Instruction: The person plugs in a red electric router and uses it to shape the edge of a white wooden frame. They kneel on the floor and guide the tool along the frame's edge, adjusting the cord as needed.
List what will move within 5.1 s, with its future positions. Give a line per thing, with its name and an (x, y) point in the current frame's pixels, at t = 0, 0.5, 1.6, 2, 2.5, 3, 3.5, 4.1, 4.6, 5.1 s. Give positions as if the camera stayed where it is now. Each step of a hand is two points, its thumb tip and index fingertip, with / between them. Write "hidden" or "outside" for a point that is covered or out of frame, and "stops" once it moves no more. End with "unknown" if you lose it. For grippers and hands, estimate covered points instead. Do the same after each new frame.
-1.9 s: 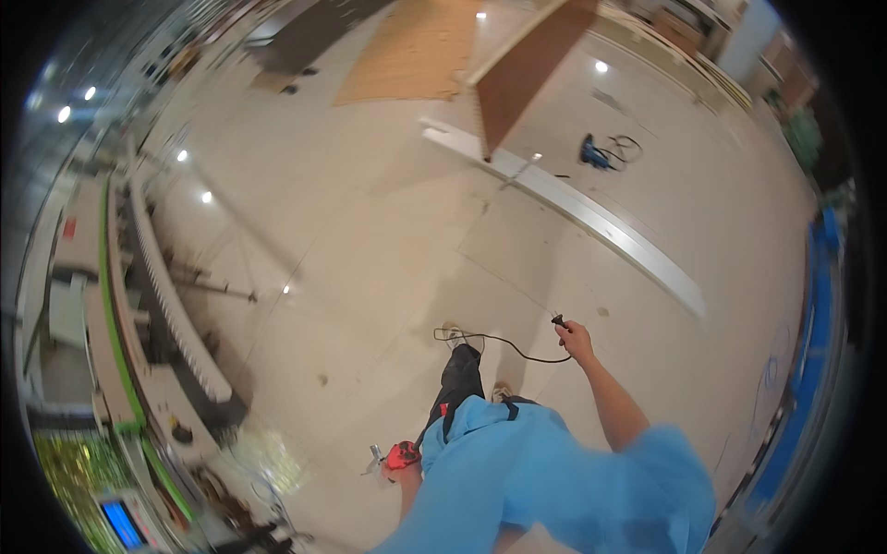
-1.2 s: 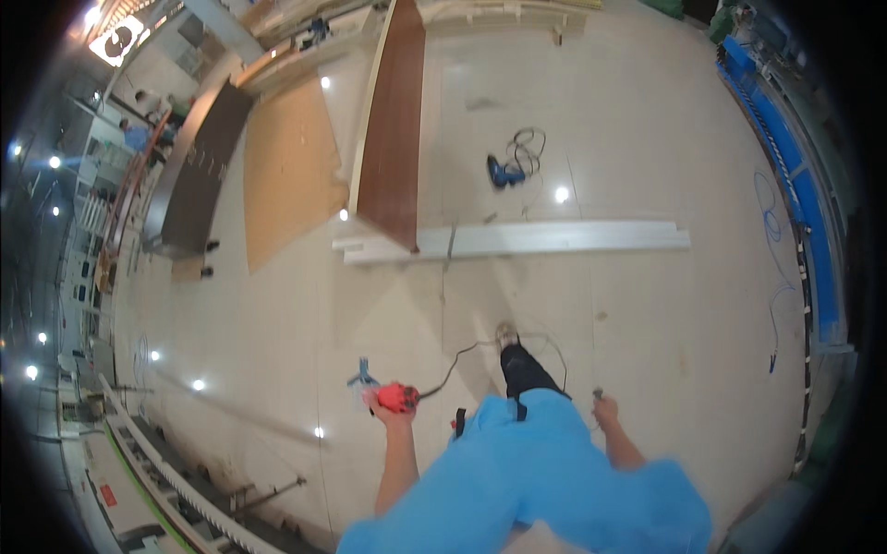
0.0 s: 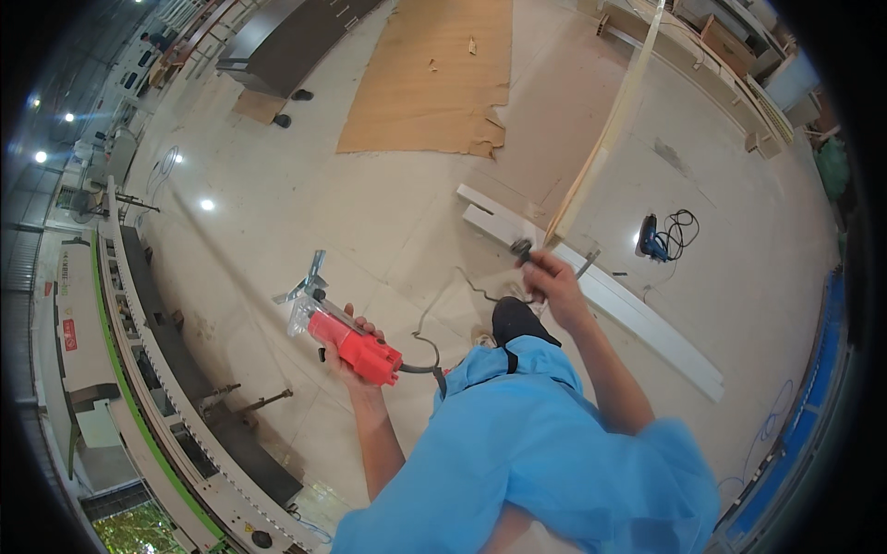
red electric router: (355, 346) (322, 227) outside outside outside outside outside outside outside outside
black power plug with cord: (523, 251) (620, 68) outside outside outside outside outside outside outside outside
left hand: (324, 343)/(350, 310) (290, 226)/(313, 193) outside outside outside outside outside outside outside outside
right hand: (527, 265)/(519, 263) (620, 75)/(605, 67) outside outside outside outside outside outside outside outside

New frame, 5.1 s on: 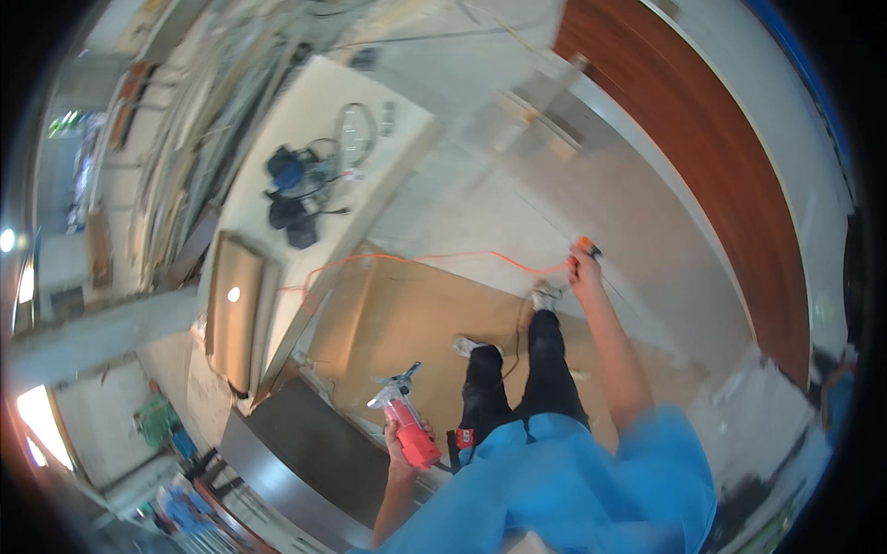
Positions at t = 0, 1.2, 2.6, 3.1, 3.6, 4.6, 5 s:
red electric router: (410, 431) (468, 394) (472, 398) (473, 398) (476, 380) (390, 251) (383, 187)
black power plug with cord: (593, 252) (560, 245) (540, 248) (538, 249) (537, 251) (472, 242) (472, 242)
orange power strip: (583, 247) (527, 219) (530, 234) (534, 234) (536, 239) (466, 229) (466, 229)
left hand: (388, 421)/(416, 416) (464, 375)/(483, 383) (456, 377)/(481, 373) (458, 374)/(484, 374) (461, 371)/(489, 367) (383, 254)/(397, 254) (366, 185)/(391, 189)
right hand: (573, 246)/(571, 249) (546, 239)/(538, 235) (542, 251)/(547, 252) (540, 253)/(544, 253) (530, 254)/(537, 254) (412, 140)/(424, 140) (396, 128)/(400, 120)

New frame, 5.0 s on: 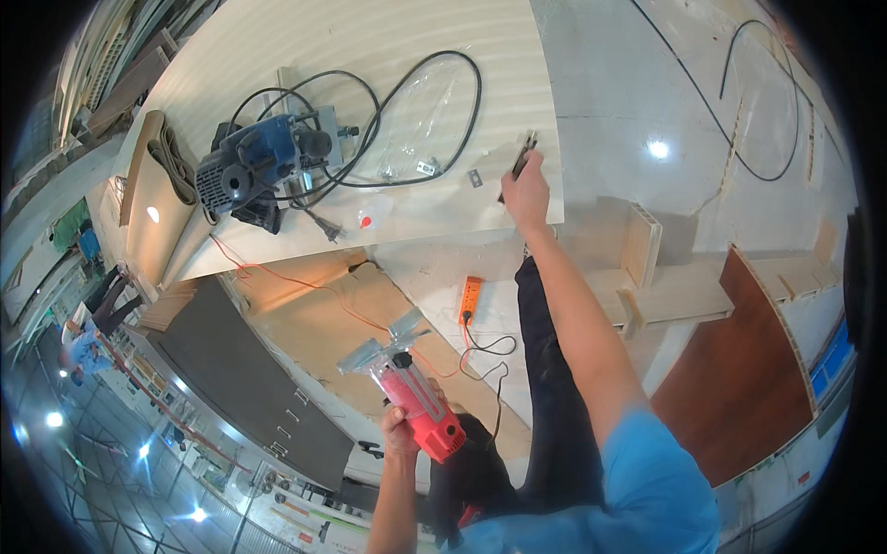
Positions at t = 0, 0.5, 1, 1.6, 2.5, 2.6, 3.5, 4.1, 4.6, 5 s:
red electric router: (419, 406) (455, 278) (501, 159) (487, 151) stops
slim metal hand tool: (521, 161) (431, 170) stops
left hand: (398, 411)/(426, 382) (450, 284)/(448, 261) (512, 160)/(484, 134) (489, 183)/(450, 166) (785, 119)/(752, 93) (807, 122)/(775, 93) unknown
right hand: (504, 170)/(522, 158) (474, 193)/(483, 175) (621, 357)/(630, 350) (589, 388)/(590, 384) (796, 234)/(789, 234) (810, 218)/(803, 217) unknown

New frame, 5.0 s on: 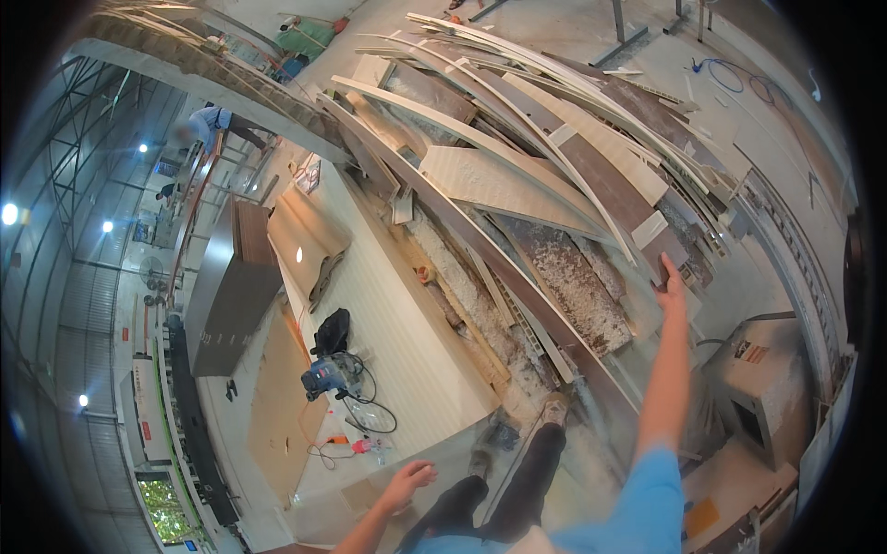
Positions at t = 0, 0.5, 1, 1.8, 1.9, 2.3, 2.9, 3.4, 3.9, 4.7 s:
long white-edged wooden frame piece: (582, 159) (559, 179) (595, 273) (536, 450) (512, 466) (416, 496) (349, 528) (332, 532) (337, 522) (351, 517)
left hand: (429, 468)/(434, 466) (509, 363)/(519, 368) (533, 207)/(564, 219) (540, 523)/(548, 500) (519, 549)/(527, 525) outside outside/(387, 549) (353, 534)/(355, 531) (340, 516)/(342, 516) (343, 511)/(349, 514)
right hand: (665, 251)/(662, 254) (627, 319)/(649, 295) (597, 531)/(632, 507) outside outside outside outside (486, 545)/(516, 542) (412, 509)/(431, 517) (397, 498)/(402, 507)

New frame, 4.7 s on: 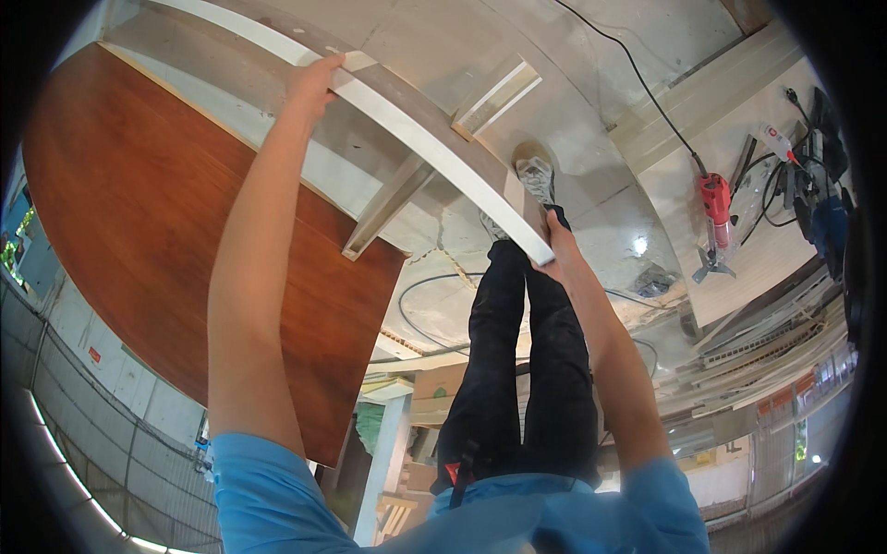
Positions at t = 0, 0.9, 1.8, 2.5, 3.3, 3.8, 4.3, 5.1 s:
red electric router: (718, 211) (718, 211) (718, 211) (718, 211) (709, 211) (708, 221) (786, 302) hidden
long white-edged wooden frame piece: (367, 100) (340, 63) (351, 58) stops
left hand: (340, 53)/(335, 62) (464, 227)/(458, 224) (533, 358)/(514, 330) (524, 352)/(509, 328) (432, 307)/(424, 297) (312, 331)/(312, 323) outside unknown
right hand: (552, 211)/(532, 221) (540, 178)/(520, 187) (549, 309)/(560, 283) (552, 296)/(558, 278) (705, 220)/(681, 217) (694, 203)/(684, 205) (752, 262)/(751, 268) unknown

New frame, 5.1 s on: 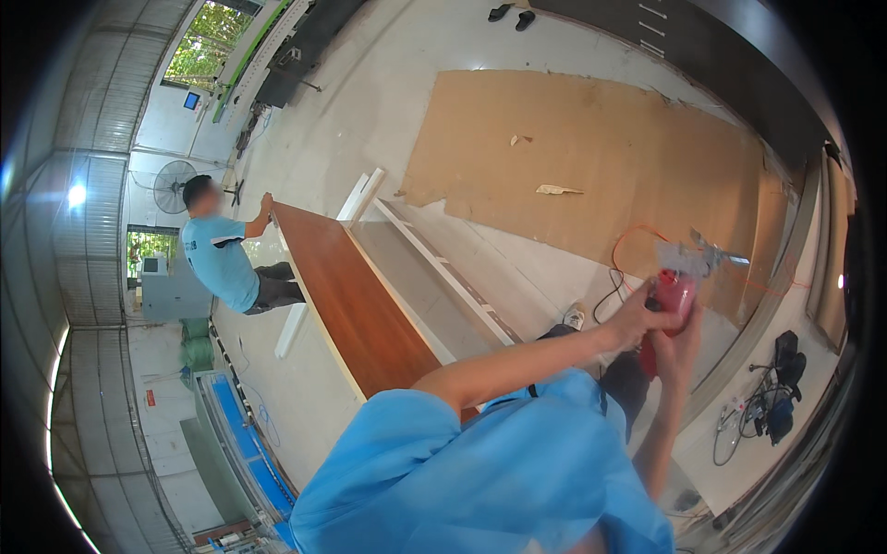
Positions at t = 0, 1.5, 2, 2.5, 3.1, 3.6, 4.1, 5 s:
red electric router: (669, 307) (523, 419) (530, 392) (542, 336) (547, 343) (584, 373) (575, 345) (574, 348)
left hand: (680, 322)/(675, 288) (555, 431)/(532, 420) (552, 406)/(537, 393) (554, 352)/(546, 340) (559, 356)/(550, 348) (595, 381)/(596, 386) (572, 360)/(592, 368) (611, 337)/(614, 342)
right hand: (656, 323)/(689, 291) (478, 404)/(502, 405) (496, 369)/(505, 394) (517, 317)/(523, 343) (503, 313)/(512, 330) (552, 287)/(552, 275) (552, 352)/(561, 368) (565, 350)/(571, 362)

